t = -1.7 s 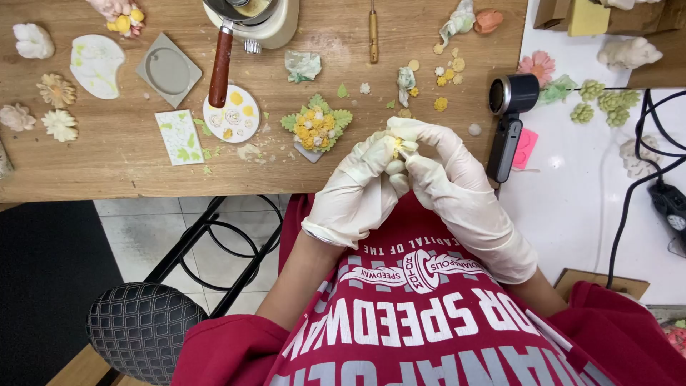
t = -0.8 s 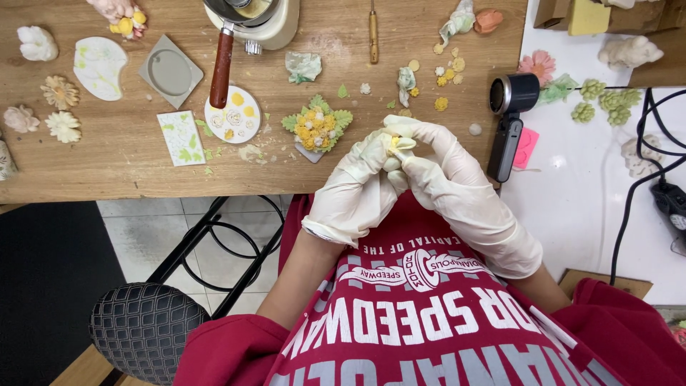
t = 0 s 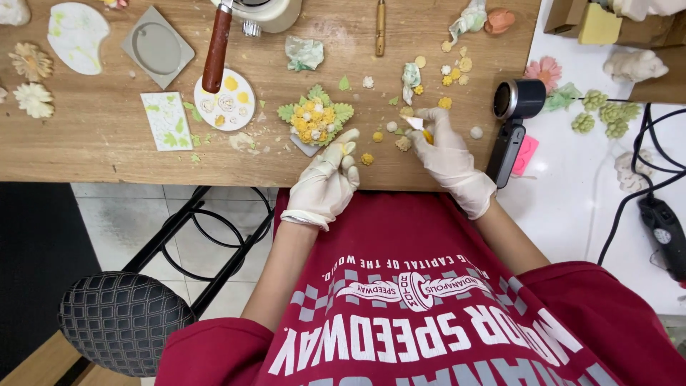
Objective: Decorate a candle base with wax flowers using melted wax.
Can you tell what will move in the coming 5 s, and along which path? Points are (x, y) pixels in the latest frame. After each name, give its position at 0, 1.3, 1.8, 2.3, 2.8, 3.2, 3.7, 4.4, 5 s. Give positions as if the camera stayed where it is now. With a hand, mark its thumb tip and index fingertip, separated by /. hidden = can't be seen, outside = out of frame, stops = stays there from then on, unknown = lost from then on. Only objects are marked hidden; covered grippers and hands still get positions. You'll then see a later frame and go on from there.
yellow-handled craft knife: (427, 135) (444, 131) stops
candle base with yellow wax flowers and green leaves: (314, 120) (314, 120) (309, 116) (314, 114) (312, 113) (310, 113) (308, 114) (296, 124) (300, 120)
left hand: (336, 146)/(352, 132) (301, 151)/(289, 144) (303, 141)/(261, 106) (325, 139)/(281, 92) (321, 137)/(283, 92) (319, 138)/(284, 92) (322, 140)/(285, 94) (305, 174)/(287, 166) (322, 142)/(313, 133)
right hand: (412, 132)/(421, 114) (325, 136)/(325, 139) (327, 132)/(330, 137) (330, 133)/(330, 138) (326, 129)/(327, 135) (327, 129)/(331, 136) (327, 129)/(332, 137) (414, 149)/(403, 156) (410, 155)/(408, 160)

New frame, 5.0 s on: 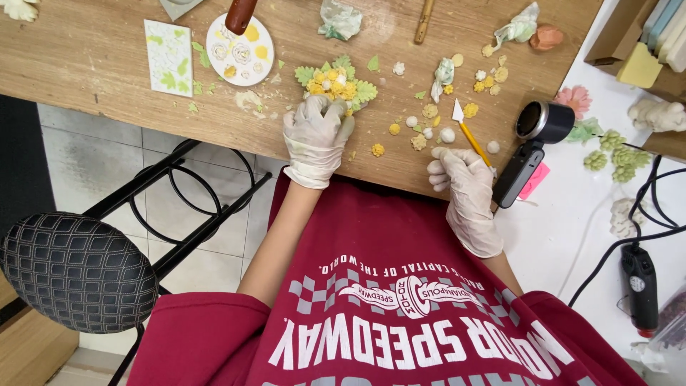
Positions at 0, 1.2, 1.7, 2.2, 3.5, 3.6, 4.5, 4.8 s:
left hand: (350, 118)/(344, 106) (316, 64)/(314, 54) (333, 76)/(322, 62) (329, 77)/(315, 55) (335, 77)/(327, 54) (334, 72)/(325, 53) stops
right hand: (444, 152)/(439, 156) (421, 142)/(415, 135) (365, 97)/(362, 103) (365, 105)/(365, 108) (364, 112)/(362, 114) stops

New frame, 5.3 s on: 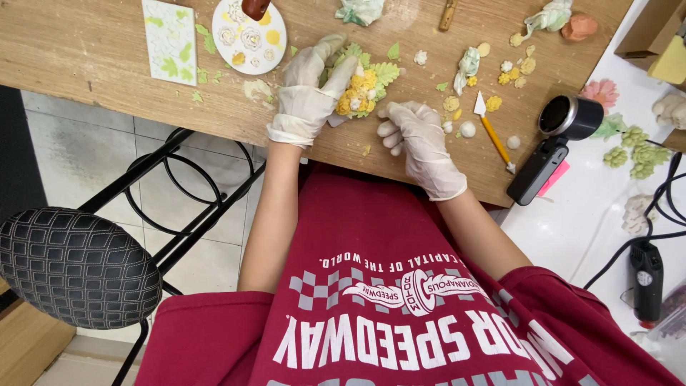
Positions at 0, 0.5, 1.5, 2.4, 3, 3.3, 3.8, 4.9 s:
small pale yellow wax flower: (520, 83) (520, 83) (520, 83) (517, 78) (372, 102) (369, 102) hidden (499, 103)
left hand: (354, 65)/(340, 38) (478, 223)/(454, 175) (371, 176)/(367, 170) (322, 183)/(319, 172) (319, 185)/(314, 175) (317, 188)/(313, 179) (321, 186)/(316, 177) (334, 194)/(330, 180)
right hand: (391, 107)/(385, 115) (525, 129)/(479, 96) (509, 110)/(520, 90) (510, 84)/(524, 79) (369, 109)/(379, 99) (364, 110)/(375, 99) (368, 119)/(380, 97) (488, 108)/(497, 104)

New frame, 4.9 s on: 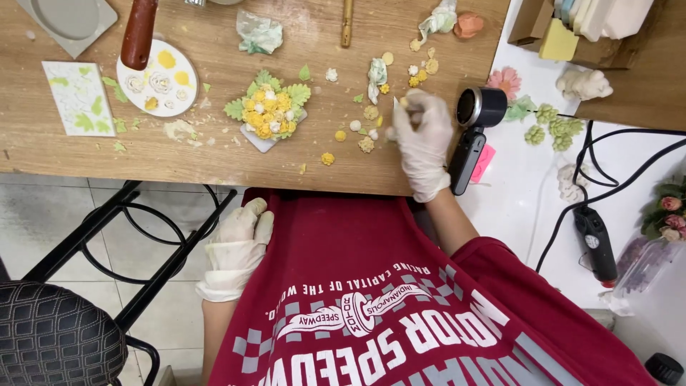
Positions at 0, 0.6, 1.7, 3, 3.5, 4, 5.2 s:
small white wax flower: (331, 75) (331, 75) (331, 75) (281, 123) stops
small pale yellow wax flower: (404, 102) (429, 97) stops
left hand: (267, 215)/(262, 203) (270, 211)/(264, 201) (265, 218)/(258, 210) (290, 131)/(242, 83) (294, 132)/(242, 82) stops
right hand: (396, 108)/(404, 104) (390, 135)/(397, 135) (333, 89)/(338, 60) (281, 132)/(289, 124) (286, 128)/(297, 121) (286, 126)/(295, 116) (291, 126)/(287, 114)

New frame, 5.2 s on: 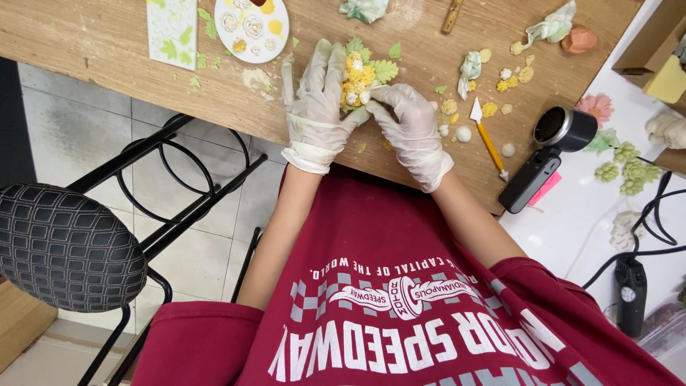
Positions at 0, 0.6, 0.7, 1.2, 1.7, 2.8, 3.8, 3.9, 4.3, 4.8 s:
candle base with yellow wax flowers and green leaves: (357, 79) (358, 80) (357, 81) (370, 75) (381, 65) (376, 81) stops
small yellow wax rose: (239, 46) (239, 46) (239, 46) (239, 46) (239, 46) (239, 46) (271, 44) (284, 54) (311, 103) (304, 108)
left hand: (373, 112)/(335, 45) (372, 115)/(334, 41) (372, 120)/(331, 43) (377, 105)/(384, 81) (387, 90)/(392, 83) (384, 107)/(381, 78) (244, 49)/(251, 35) (257, 55)/(263, 43) (296, 106)/(298, 97) (296, 119)/(295, 96)
right hand: (369, 105)/(370, 92) (375, 109)/(380, 94) (389, 110)/(396, 91) (508, 146)/(516, 136) (513, 156)/(520, 147) (484, 171)/(487, 158) (452, 175)/(457, 162) (452, 176)/(456, 163) (442, 180)/(447, 166) (436, 184)/(441, 171)

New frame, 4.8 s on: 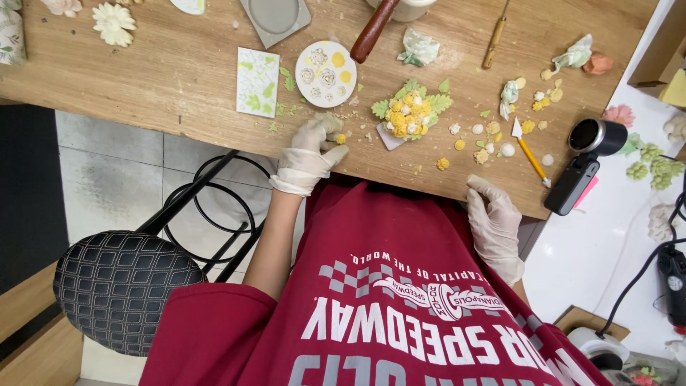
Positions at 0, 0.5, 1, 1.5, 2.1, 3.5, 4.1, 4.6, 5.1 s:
small yellow wax rose: (340, 138) (367, 140) (416, 129) (414, 129) (417, 129) hidden hidden hidden hidden
left hand: (343, 147)/(340, 128) (379, 147)/(372, 127) (432, 135)/(425, 118) (426, 134)/(423, 120) (429, 128)/(428, 113) (412, 126)/(390, 82) (504, 196)/(481, 172) (580, 279)/(566, 267) (425, 185)/(418, 185)
right hand: (470, 194)/(473, 182) (470, 184)/(471, 173) (437, 131)/(429, 128) (437, 120)/(433, 126) (443, 125)/(441, 131) (418, 128)/(427, 116) (529, 127)/(509, 113) (654, 148)/(605, 104) unknown

